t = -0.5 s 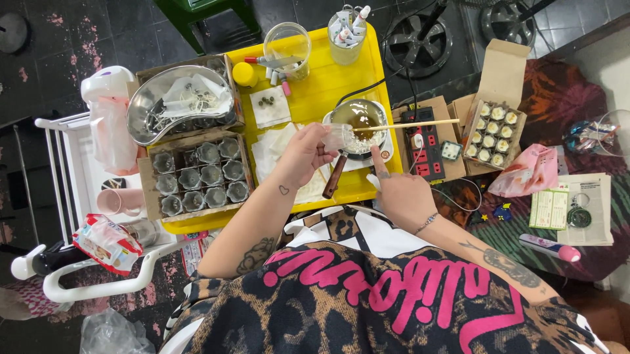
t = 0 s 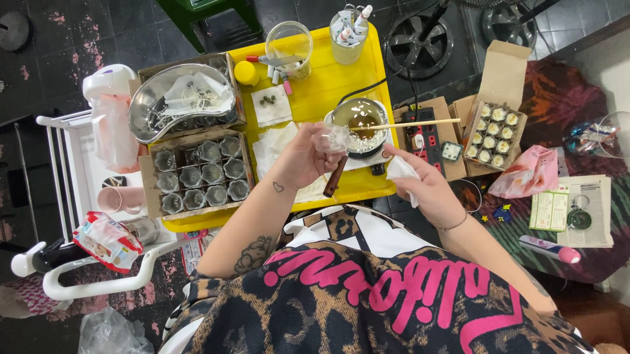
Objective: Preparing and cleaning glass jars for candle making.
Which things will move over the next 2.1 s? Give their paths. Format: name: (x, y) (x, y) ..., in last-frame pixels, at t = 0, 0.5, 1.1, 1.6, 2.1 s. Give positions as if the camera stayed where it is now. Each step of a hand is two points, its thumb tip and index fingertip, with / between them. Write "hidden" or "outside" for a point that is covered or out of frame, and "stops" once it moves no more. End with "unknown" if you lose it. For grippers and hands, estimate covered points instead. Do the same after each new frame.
small clear glass jar: (334, 139) (339, 129) (339, 130) (326, 127) (327, 141)
crumpled white tissue: (402, 174) (368, 155) (364, 148) (393, 167) (383, 190)
left hand: (319, 124)/(338, 135) (326, 118)/(334, 122) (327, 119)/(333, 123) (314, 122)/(319, 125) (318, 135)/(321, 137)
right hand: (397, 181)/(387, 149) (374, 166)/(368, 121) (369, 159)/(360, 121) (390, 175)/(388, 151) (381, 193)/(381, 177)

